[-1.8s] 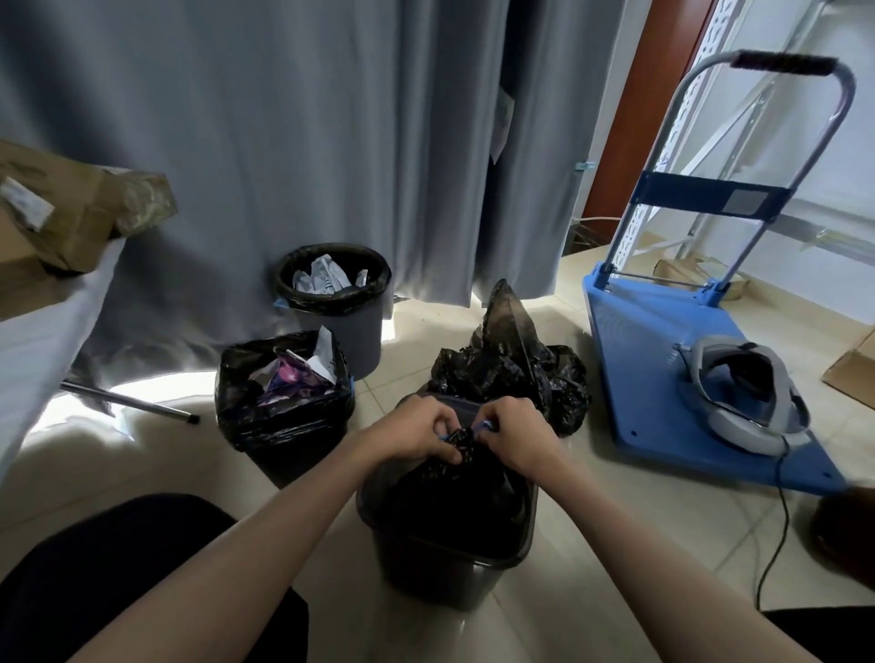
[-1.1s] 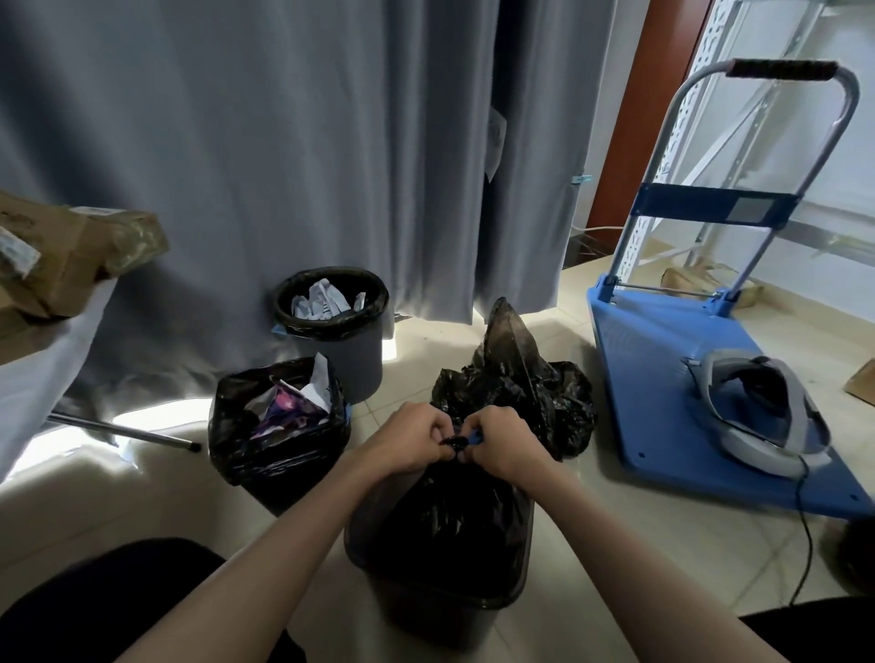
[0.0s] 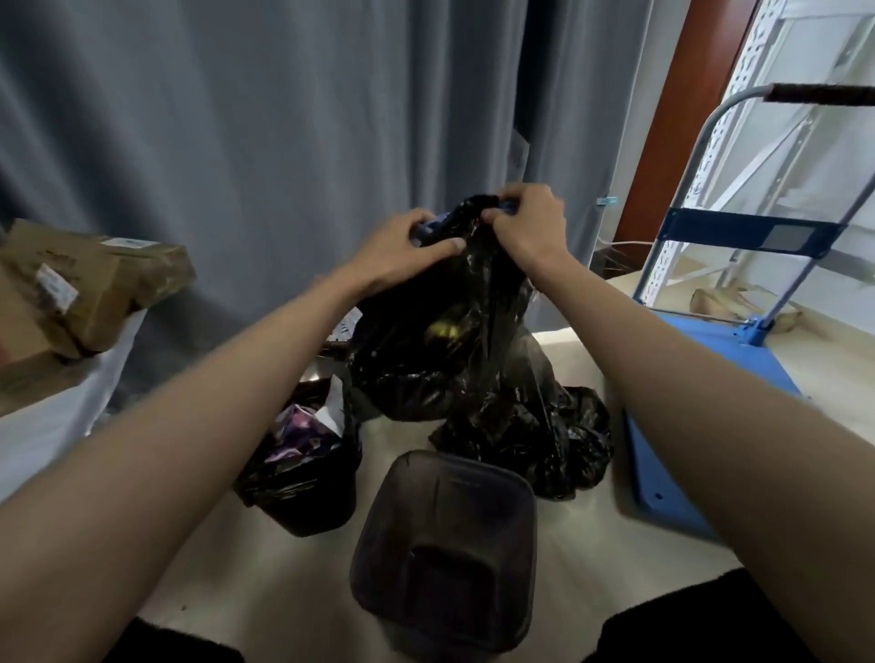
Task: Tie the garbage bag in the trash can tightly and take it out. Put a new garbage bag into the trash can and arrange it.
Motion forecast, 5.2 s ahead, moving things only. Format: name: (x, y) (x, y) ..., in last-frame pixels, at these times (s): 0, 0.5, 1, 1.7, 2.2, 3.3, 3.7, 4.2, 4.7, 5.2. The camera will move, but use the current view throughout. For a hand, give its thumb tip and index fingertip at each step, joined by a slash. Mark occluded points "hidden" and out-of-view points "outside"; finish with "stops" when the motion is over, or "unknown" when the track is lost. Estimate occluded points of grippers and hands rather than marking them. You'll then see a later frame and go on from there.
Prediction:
black garbage bag with blue drawstring: (437, 321) (455, 318) (446, 352) (447, 365) (443, 355) (459, 369) stops
translucent gray square trash can: (444, 554) (444, 554) (444, 554) (444, 554) (444, 554) (444, 554) (444, 567) (456, 515) (426, 466) (421, 462)
left hand: (464, 242)/(447, 236) (469, 293)/(458, 273) (449, 329)/(438, 315) (464, 349)/(440, 329) (437, 317)/(439, 316) (431, 402)/(431, 393) (402, 466)/(404, 466) (399, 438)/(394, 444) (344, 450)/(340, 451) (345, 463)/(342, 460)
right hand: (487, 209)/(485, 200) (485, 254)/(480, 248) (459, 302)/(455, 301) (476, 333)/(485, 314) (460, 309)/(456, 307) (458, 372)/(457, 369) (460, 463)/(464, 470) (478, 430)/(461, 430) (478, 401)/(464, 392) (480, 445)/(487, 447)

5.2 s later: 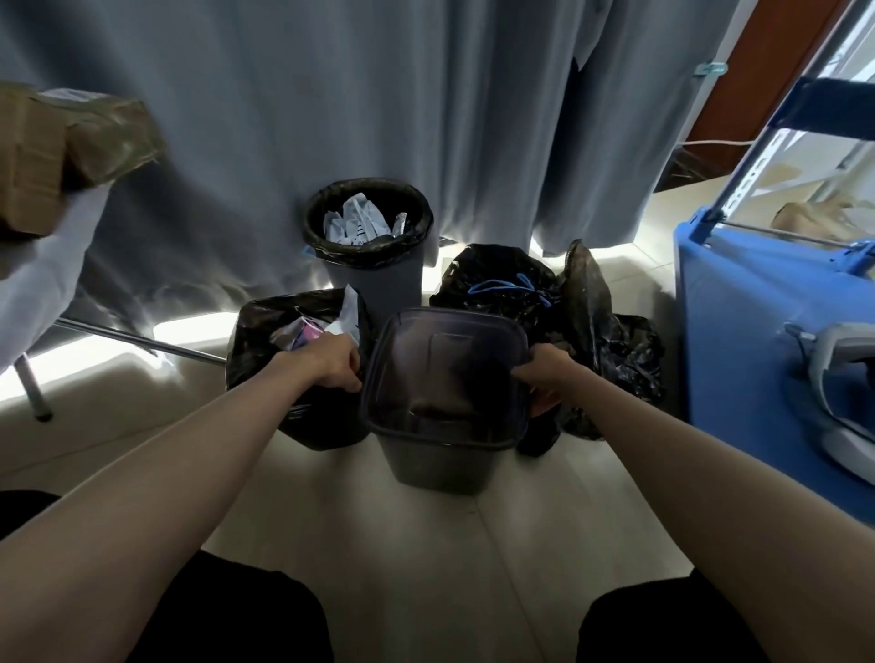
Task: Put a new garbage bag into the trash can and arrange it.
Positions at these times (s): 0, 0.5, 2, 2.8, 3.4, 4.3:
translucent gray square trash can: (446, 394) (476, 419) stops
empty black garbage bag: (587, 301) (587, 301) (473, 284) (450, 298) (435, 280) (432, 384)
left hand: (357, 386)/(355, 382) (429, 314)/(419, 307) (445, 254)/(473, 237) (451, 243)/(423, 275) (422, 227)/(428, 225) (422, 264)/(425, 262)
right hand: (514, 375)/(522, 377) (546, 334)/(554, 353) (565, 224)/(615, 189) (535, 268)/(524, 271) (516, 243)/(510, 263) (488, 276)/(486, 313)

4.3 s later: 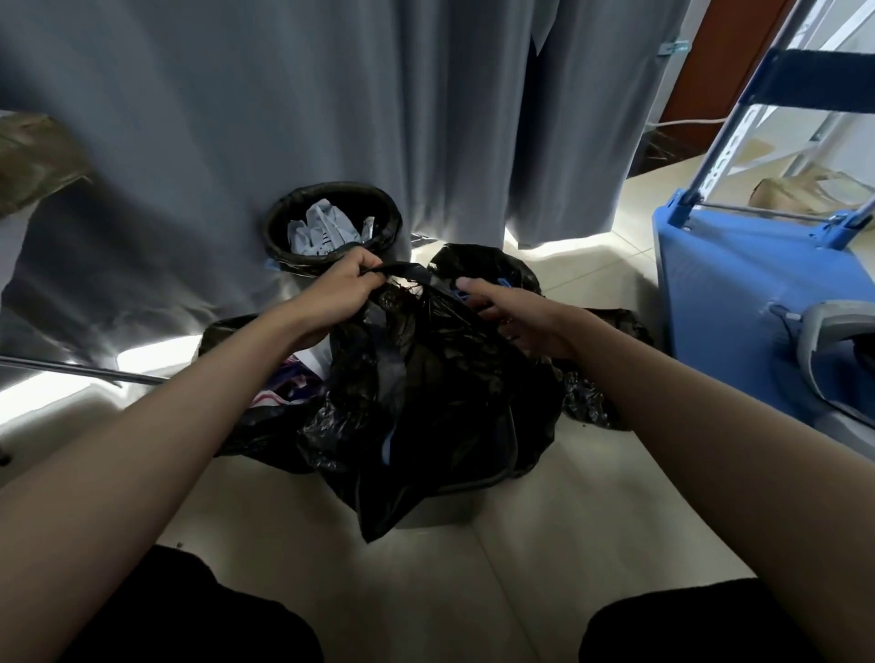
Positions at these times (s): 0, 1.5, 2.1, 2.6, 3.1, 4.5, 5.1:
empty black garbage bag: (417, 390) (433, 399) (431, 391) (431, 393) (409, 399) (420, 390) (434, 394)
left hand: (383, 274)/(386, 272) (397, 383)/(385, 386) (407, 346)/(361, 358) (375, 412)/(369, 388) (308, 341)/(342, 350) (322, 392)/(313, 369) (357, 423)/(354, 392)
right hand: (454, 283)/(457, 321) (458, 376)/(471, 368) (486, 317)/(497, 308) (483, 331)/(456, 333) (461, 341)/(433, 353) (488, 361)/(497, 369) (514, 394)/(514, 391)

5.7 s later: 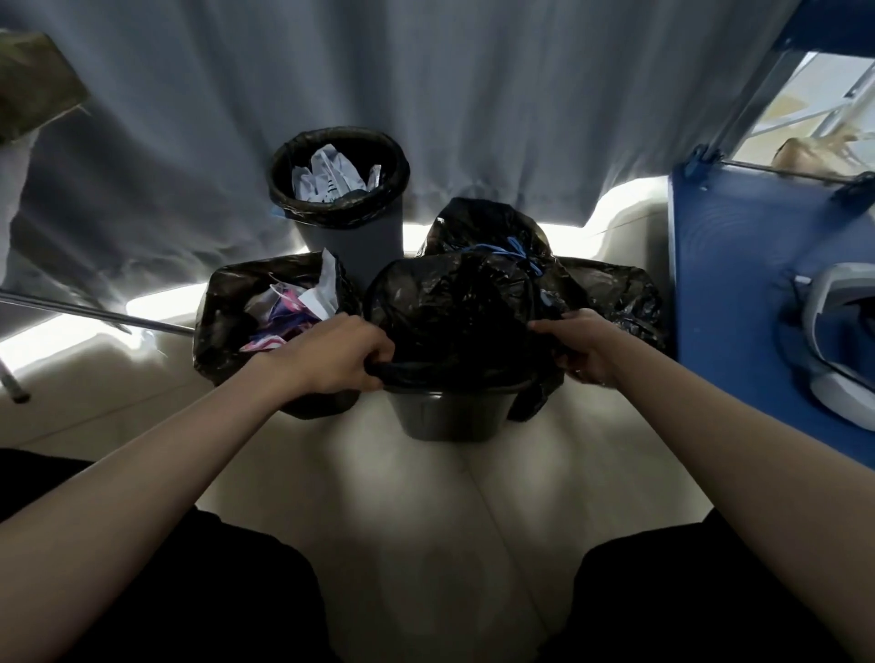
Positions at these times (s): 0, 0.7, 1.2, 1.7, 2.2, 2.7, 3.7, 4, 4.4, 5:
translucent gray square trash can: (448, 390) (448, 390) (448, 390) (448, 390) (448, 390) (448, 390) (448, 390) (448, 390) (448, 390) (474, 352)
empty black garbage bag: (451, 321) (459, 320) (460, 326) (458, 331) (461, 330) (466, 322) (461, 330) (460, 331) (451, 344) (469, 359)
left hand: (382, 381)/(369, 365) (375, 362)/(360, 348) (371, 382)/(365, 353) (367, 387)/(358, 348) (363, 396)/(355, 354) (438, 322)/(441, 307) (417, 363)/(419, 340) (407, 345)/(401, 323) (412, 296)/(412, 276) (403, 287)/(409, 279)
right hand: (524, 326)/(538, 326) (546, 357)/(556, 360) (539, 363)/(544, 371) (545, 397)/(520, 377) (546, 408)/(530, 390) (523, 308)/(538, 292) (510, 356)/(514, 326) (512, 353)/(508, 325) (504, 347)/(503, 321) (518, 305)/(518, 285)

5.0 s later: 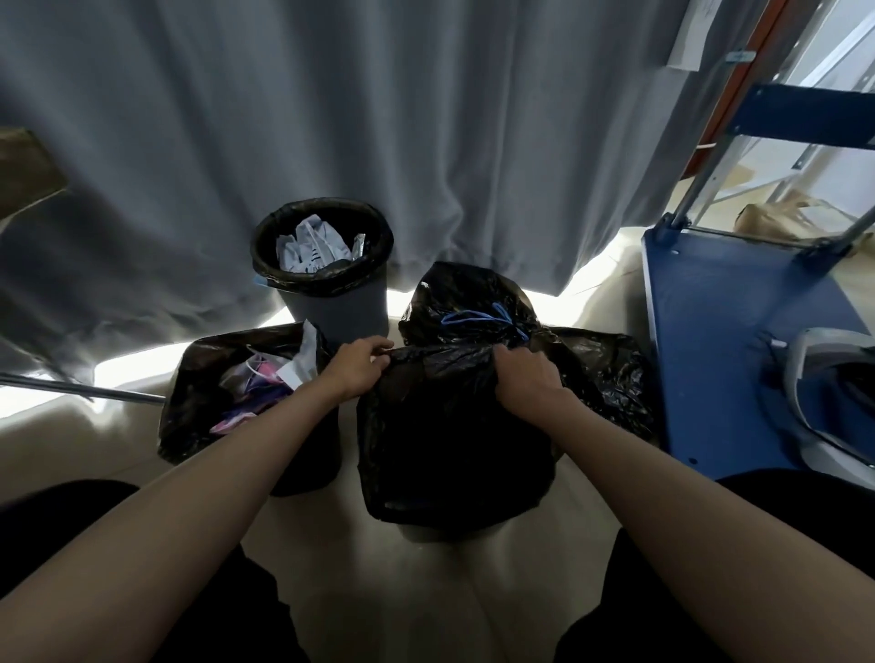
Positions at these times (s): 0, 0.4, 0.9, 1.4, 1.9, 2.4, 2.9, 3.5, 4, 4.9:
translucent gray square trash can: (454, 472) (455, 477) (455, 479) (443, 475) (439, 459) (455, 465) (461, 468) (457, 458) (432, 403) (405, 395)
empty black garbage bag: (454, 435) (457, 440) (461, 442) (444, 429) (444, 406) (459, 415) (464, 420) (456, 403) (431, 353) (418, 340)
left hand: (385, 360)/(392, 350) (391, 365)/(393, 357) (377, 411)/(376, 406) (364, 434)/(363, 431) (381, 427)/(369, 419) (387, 410)/(381, 398) (381, 403)/(374, 412) (391, 396)/(362, 379) (357, 371)/(352, 361) (220, 355)/(214, 347)
right hand: (503, 379)/(502, 357) (518, 373)/(508, 362) (522, 398)/(533, 385) (505, 424)/(520, 413) (499, 440)/(512, 421) (534, 442)/(512, 430) (533, 401)/(539, 413) (515, 395)/(535, 393) (506, 349)/(500, 339) (361, 346)/(360, 334)

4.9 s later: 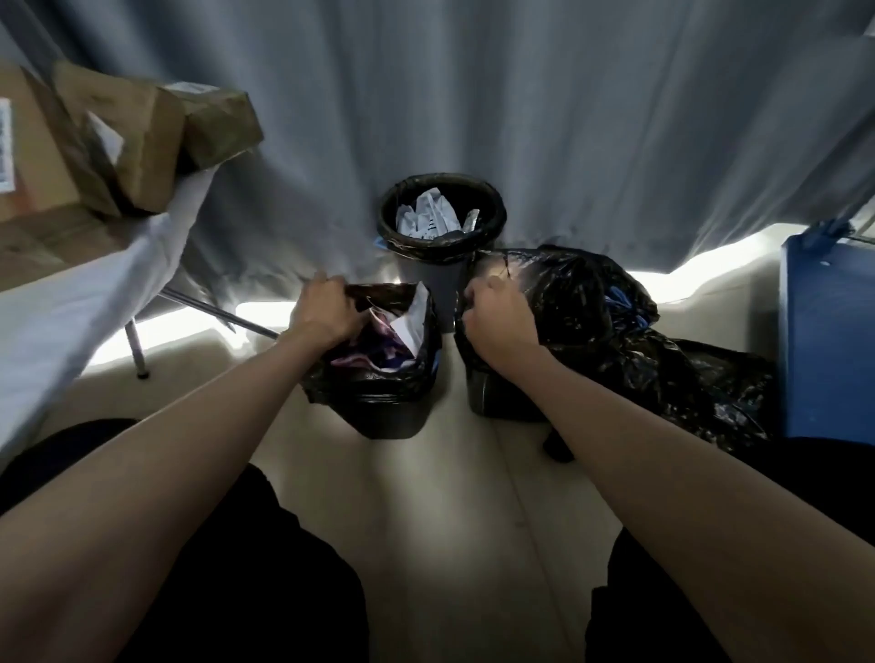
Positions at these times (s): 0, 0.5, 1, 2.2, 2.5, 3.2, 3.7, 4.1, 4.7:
black-lined square bin with colorful wrappers: (375, 355) (371, 360) (383, 414) (518, 419) (520, 426) (519, 428) (520, 428) (512, 432) (504, 448)
left hand: (353, 297)/(347, 290) (321, 353)/(311, 348) (318, 410)/(317, 418) (447, 399)/(449, 395) (457, 403)/(455, 424) (450, 440)/(442, 449) (444, 435)/(437, 442) (439, 429)/(433, 436) (431, 444)/(429, 444)
right hand: (476, 306)/(475, 295) (425, 361)/(436, 336) (448, 439)/(450, 433) (584, 414)/(589, 430) (591, 415)/(591, 436) (610, 481)/(596, 483) (602, 455)/(599, 462) (598, 446)/(598, 454) (590, 446)/(592, 446)

